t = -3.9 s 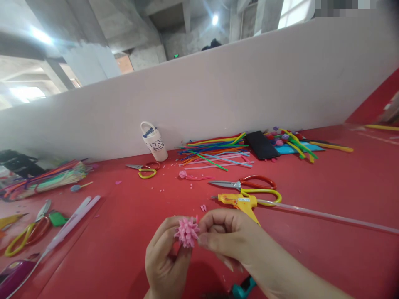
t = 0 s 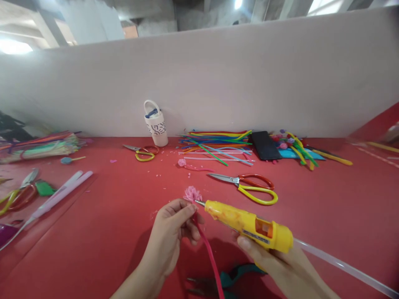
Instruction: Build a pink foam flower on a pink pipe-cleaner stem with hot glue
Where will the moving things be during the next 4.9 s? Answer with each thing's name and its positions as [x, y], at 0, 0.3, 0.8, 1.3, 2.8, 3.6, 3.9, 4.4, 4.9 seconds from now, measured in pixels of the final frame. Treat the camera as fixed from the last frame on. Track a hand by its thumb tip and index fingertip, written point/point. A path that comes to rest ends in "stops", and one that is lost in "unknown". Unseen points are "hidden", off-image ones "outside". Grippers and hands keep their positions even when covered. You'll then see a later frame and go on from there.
pink foam flower on pipe-cleaner stem: [192, 196] [193, 197] [193, 197] [192, 196] [193, 199] [193, 199] [193, 199] [189, 195] [184, 189]
yellow hot glue gun: [251, 227] [250, 226] [252, 226] [254, 233] [253, 236] [253, 235] [252, 235] [254, 234] [241, 197]
left hand: [195, 205]/[193, 214] [197, 206]/[194, 216] [197, 205]/[192, 215] [197, 206]/[191, 217] [194, 210]/[195, 215] [194, 209]/[195, 214] [194, 210]/[195, 214] [191, 204]/[192, 210] [187, 197]/[184, 205]
right hand: [235, 233]/[230, 234] [235, 231]/[227, 233] [236, 234]/[225, 227] [236, 240]/[236, 225] [236, 239]/[249, 257] [237, 239]/[247, 258] [237, 239]/[248, 258] [240, 235]/[239, 233] [238, 199]/[249, 213]

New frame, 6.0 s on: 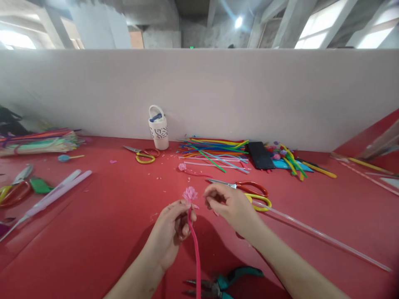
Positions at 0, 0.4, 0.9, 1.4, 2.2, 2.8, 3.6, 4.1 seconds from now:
pink foam flower on pipe-cleaner stem: [190, 196] [195, 201] [196, 202] [195, 199] [196, 217] stops
left hand: [191, 203]/[190, 211] [194, 208]/[194, 217] [197, 210]/[195, 219] [196, 209]/[194, 217] [203, 218]/[206, 225] [201, 219]/[203, 225] [200, 217]/[204, 225] [199, 217]/[204, 220]
right hand: [209, 197]/[203, 198] [209, 207]/[206, 213] [209, 206]/[210, 212] [210, 209]/[209, 214] [207, 220]/[208, 225] [207, 220]/[208, 225] [209, 220]/[210, 222] [208, 218]/[210, 221]

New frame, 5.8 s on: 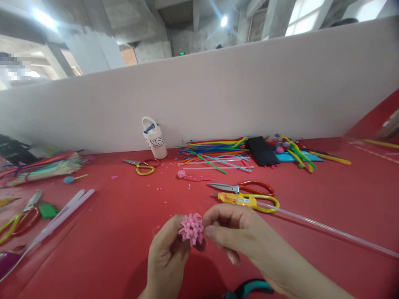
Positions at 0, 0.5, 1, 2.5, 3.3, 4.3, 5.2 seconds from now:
pink foam flower on pipe-cleaner stem: [192, 228] [192, 228] [193, 228] [181, 204] [194, 231] [191, 210] [195, 213]
yellow hot glue gun: [239, 200] [239, 200] [239, 200] [257, 203] [261, 208] [258, 244] hidden
left hand: [193, 231]/[201, 233] [196, 230]/[203, 233] [196, 231]/[202, 233] [186, 214]/[181, 219] [191, 232]/[198, 244] [194, 219]/[192, 227] [201, 222]/[198, 229]
right hand: [203, 229]/[201, 233] [203, 232]/[202, 236] [201, 230]/[202, 235] [250, 215]/[253, 221] [248, 223]/[244, 221] [239, 255]/[241, 261] unknown

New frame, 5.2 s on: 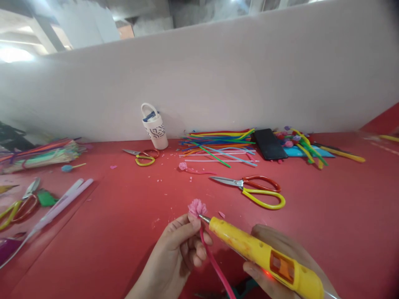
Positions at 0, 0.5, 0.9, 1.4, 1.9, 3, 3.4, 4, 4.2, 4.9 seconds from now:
pink foam flower on pipe-cleaner stem: [197, 209] [197, 209] [195, 207] [186, 200] [185, 199] [195, 208] [196, 209] [191, 210] [193, 223] [186, 231]
yellow hot glue gun: hidden hidden hidden [254, 202] [240, 201] stops
left hand: [203, 220]/[200, 226] [202, 219]/[200, 226] [200, 218]/[194, 227] [191, 209]/[189, 213] [188, 207]/[187, 211] [198, 217]/[196, 225] [200, 218]/[197, 228] [196, 218]/[196, 222] [200, 227]/[198, 231] [196, 238]/[189, 231]

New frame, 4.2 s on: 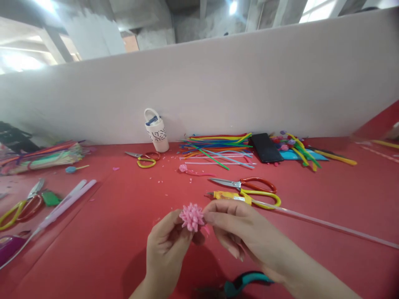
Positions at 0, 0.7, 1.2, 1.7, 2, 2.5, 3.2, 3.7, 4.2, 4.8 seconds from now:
pink foam flower on pipe-cleaner stem: [192, 218] [186, 224] [186, 222] [184, 228] [184, 232] [187, 232] [188, 229] [186, 229] [186, 223] [192, 199]
left hand: [199, 222]/[197, 225] [195, 232]/[189, 225] [189, 227]/[190, 224] [187, 231]/[192, 222] [185, 235]/[192, 223] [185, 236]/[191, 228] [187, 234]/[192, 218] [188, 234]/[193, 219] [186, 229]/[190, 221] [194, 209]/[195, 215]
right hand: [202, 212]/[206, 228] [194, 225]/[202, 236] [194, 226]/[199, 234] [198, 243]/[195, 239] [195, 240]/[194, 238] [196, 238]/[199, 242] [190, 233]/[199, 238] [193, 241]/[195, 239] [202, 228]/[201, 231] [234, 207]/[243, 211]

